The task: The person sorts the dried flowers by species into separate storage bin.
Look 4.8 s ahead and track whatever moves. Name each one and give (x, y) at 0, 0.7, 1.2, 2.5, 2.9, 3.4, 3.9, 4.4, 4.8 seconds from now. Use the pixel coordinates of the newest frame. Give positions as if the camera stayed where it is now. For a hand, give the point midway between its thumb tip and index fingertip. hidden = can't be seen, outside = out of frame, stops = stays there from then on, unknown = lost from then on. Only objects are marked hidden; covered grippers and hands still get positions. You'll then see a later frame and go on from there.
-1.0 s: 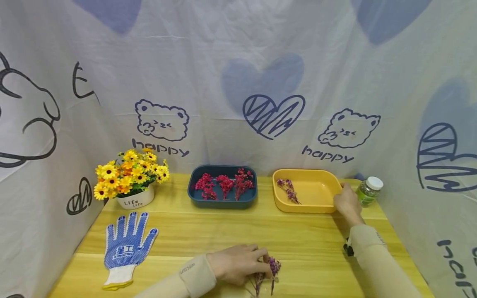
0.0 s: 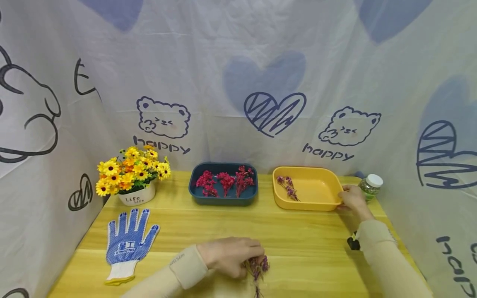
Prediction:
purple dried flower sprig: (255, 271) (255, 279) (255, 272) (286, 186) (285, 181) (295, 189) (299, 193) (301, 194) (299, 189)
purple dried flower sprig: (264, 267) (262, 282) (262, 283) (260, 280) stops
left hand: (247, 262) (246, 275) (250, 272) (279, 176) (281, 166) (291, 174) (297, 180) (298, 181) (288, 177)

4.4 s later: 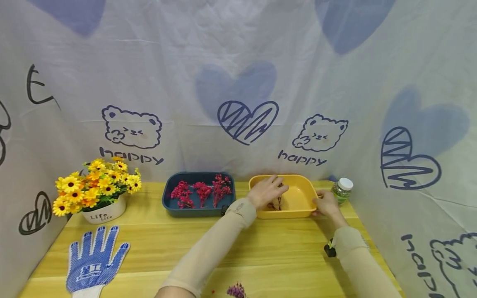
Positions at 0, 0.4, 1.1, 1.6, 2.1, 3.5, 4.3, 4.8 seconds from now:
purple dried flower sprig: (237, 291) (237, 291) (237, 291) (237, 291) (237, 291) (243, 279) (263, 221) (274, 193)
left hand: (275, 187) (266, 183) (260, 197) (255, 246) (245, 290) (240, 272) (262, 219) (270, 189)

